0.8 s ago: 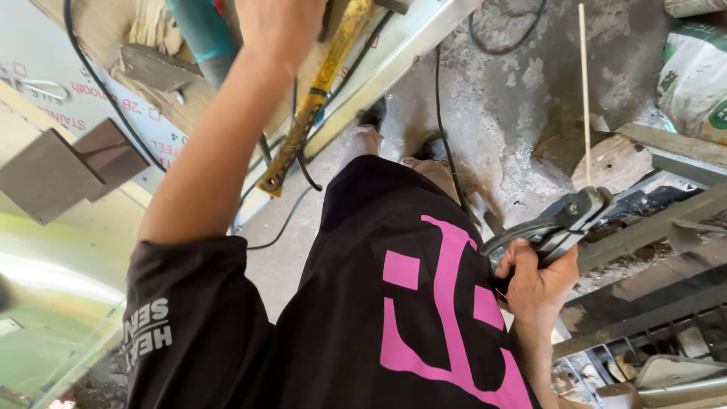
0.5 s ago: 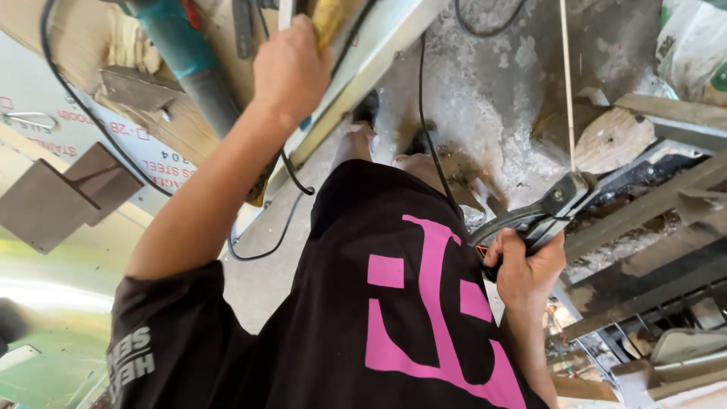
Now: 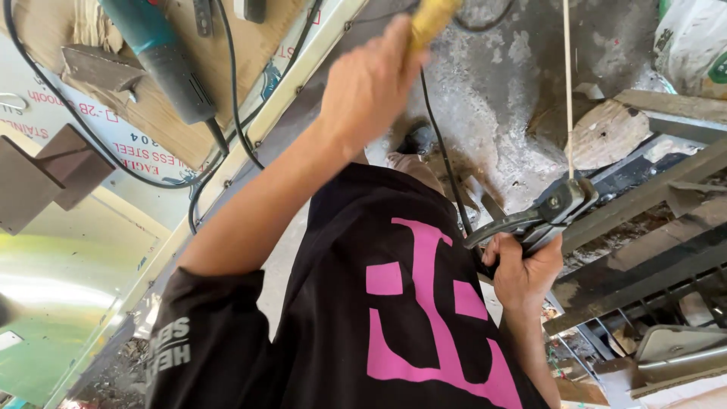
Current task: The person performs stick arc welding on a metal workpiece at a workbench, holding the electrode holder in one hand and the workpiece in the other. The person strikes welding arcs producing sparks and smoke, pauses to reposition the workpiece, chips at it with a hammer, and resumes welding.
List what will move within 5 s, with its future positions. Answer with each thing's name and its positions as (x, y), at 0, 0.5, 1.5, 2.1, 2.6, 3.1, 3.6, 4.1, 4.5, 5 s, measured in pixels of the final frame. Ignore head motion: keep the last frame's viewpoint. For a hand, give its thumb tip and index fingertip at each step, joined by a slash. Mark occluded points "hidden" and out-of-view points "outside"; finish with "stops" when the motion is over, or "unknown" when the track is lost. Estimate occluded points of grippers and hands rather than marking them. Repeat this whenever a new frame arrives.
yellow-handled hammer: (427, 25) (423, 21) outside (375, 82) (367, 98) (368, 96) stops
welding electrode holder with rod: (551, 214) (556, 213) (574, 233) (531, 231) (478, 218) (469, 212) (469, 204) (466, 200) (468, 199) (467, 194)
left hand: (427, 62)/(408, 27) (431, 62)/(409, 28) (474, 19)/outside (380, 123)/(359, 87) (367, 135)/(347, 102) stops
right hand: (508, 228)/(514, 228) (510, 230)/(514, 234) (522, 239)/(526, 237) (494, 239)/(500, 235) (455, 242)/(473, 231) (449, 235)/(467, 229) (449, 229)/(466, 221) (446, 227)/(467, 219) (450, 226)/(469, 215) (450, 223)/(471, 188)

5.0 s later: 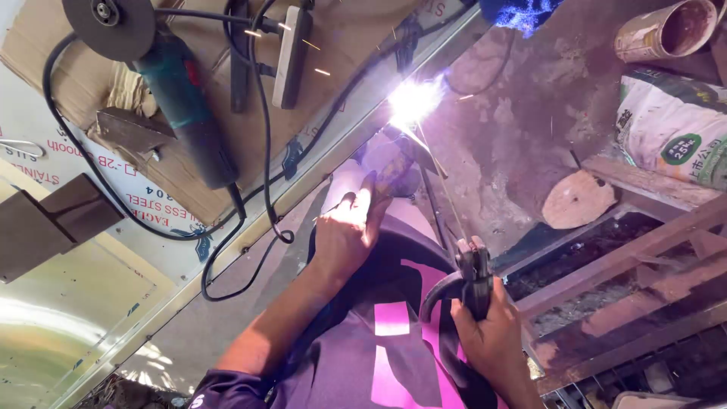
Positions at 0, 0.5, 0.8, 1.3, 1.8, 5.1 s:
yellow-handled hammer: (392, 173) (390, 175) (390, 173) (389, 171) (398, 156) (322, 166)
welding electrode holder with rod: (474, 273) (474, 271) (474, 269) (483, 274) (529, 289) (534, 323)
left hand: (385, 205)/(370, 174) (384, 206)/(370, 175) (384, 207)/(370, 172) (385, 203)/(369, 172) (399, 196)/(385, 161) (354, 196)/(327, 179)
right hand: (458, 300)/(477, 267) (456, 298)/(472, 285) (456, 295)/(475, 282) (462, 296)/(473, 281) (491, 300)/(496, 302) (493, 325)/(497, 324)

